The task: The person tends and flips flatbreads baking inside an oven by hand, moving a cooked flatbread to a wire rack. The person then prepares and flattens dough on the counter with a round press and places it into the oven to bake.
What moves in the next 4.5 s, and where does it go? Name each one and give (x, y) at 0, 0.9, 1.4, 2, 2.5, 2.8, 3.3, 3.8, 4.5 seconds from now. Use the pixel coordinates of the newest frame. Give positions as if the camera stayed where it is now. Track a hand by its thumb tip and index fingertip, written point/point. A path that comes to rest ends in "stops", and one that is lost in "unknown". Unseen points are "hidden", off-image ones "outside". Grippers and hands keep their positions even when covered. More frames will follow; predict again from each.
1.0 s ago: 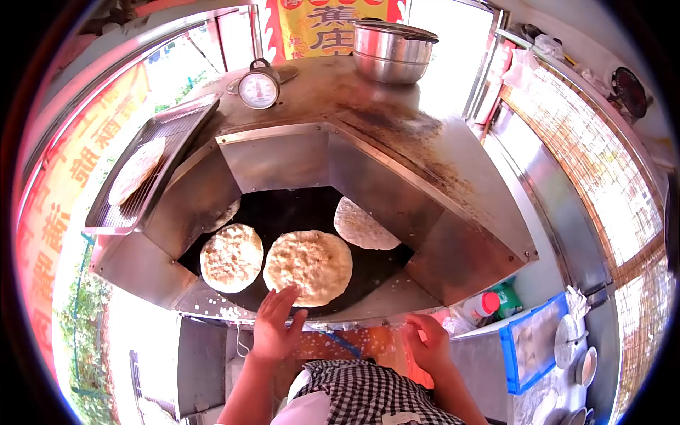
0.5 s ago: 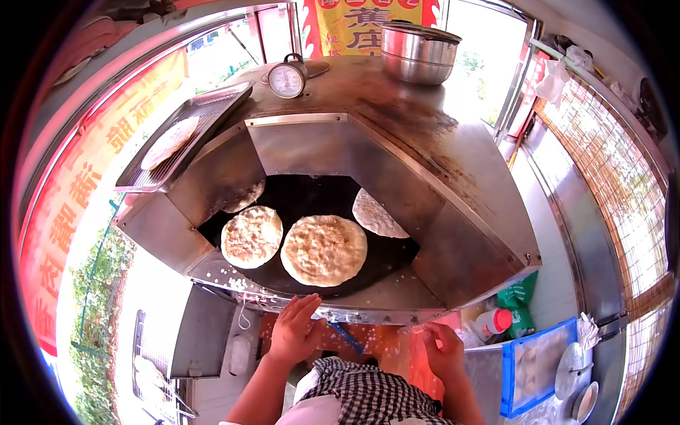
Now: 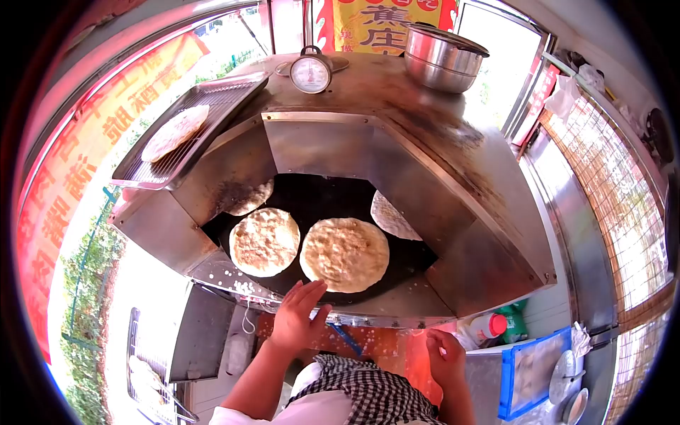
round browned flatbread: (265, 242) (267, 249) (275, 252) (291, 253) (299, 251) (303, 251) (317, 247) stops
left hand: (326, 307)/(324, 286) (280, 272)/(292, 246) (281, 280)/(304, 258) (307, 273)/(317, 245) (313, 262)/(309, 240) (308, 258)/(298, 233) (311, 260)/(295, 234) (310, 255)/(299, 232) (264, 258)/(256, 243)
right hand: (429, 341)/(432, 333) (407, 349)/(411, 342) (407, 354)/(412, 346) (419, 355)/(422, 349) (415, 349)/(419, 343) (415, 345)/(418, 339) (414, 345)/(417, 338) (415, 347)/(418, 340) (405, 343)/(409, 336)

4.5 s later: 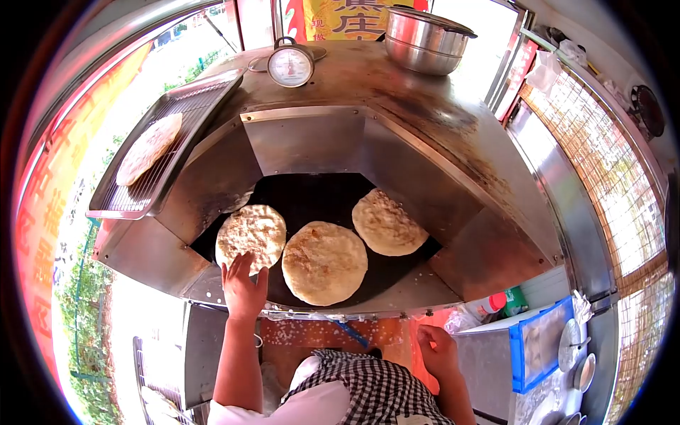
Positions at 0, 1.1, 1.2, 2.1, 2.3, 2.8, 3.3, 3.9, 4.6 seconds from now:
round browned flatbread: (251, 239) (258, 248) (259, 249) (278, 256) (278, 256) (278, 256) (291, 259) (299, 262) (310, 260)
left hand: (262, 270)/(252, 255) (269, 268)/(270, 245) (273, 266)/(268, 242) (255, 249)/(252, 233) (271, 252)/(272, 238) (336, 273)/(335, 262) (303, 259)/(302, 257) (306, 272)/(300, 251) (313, 271)/(312, 251)
right hand: (420, 336)/(423, 328) (407, 339)/(411, 331) (406, 338)/(410, 330) (408, 338)/(411, 330) (409, 338)/(412, 332) (410, 342)/(412, 336) (412, 343)/(415, 336) (408, 332)/(410, 326) (409, 332)/(412, 326)

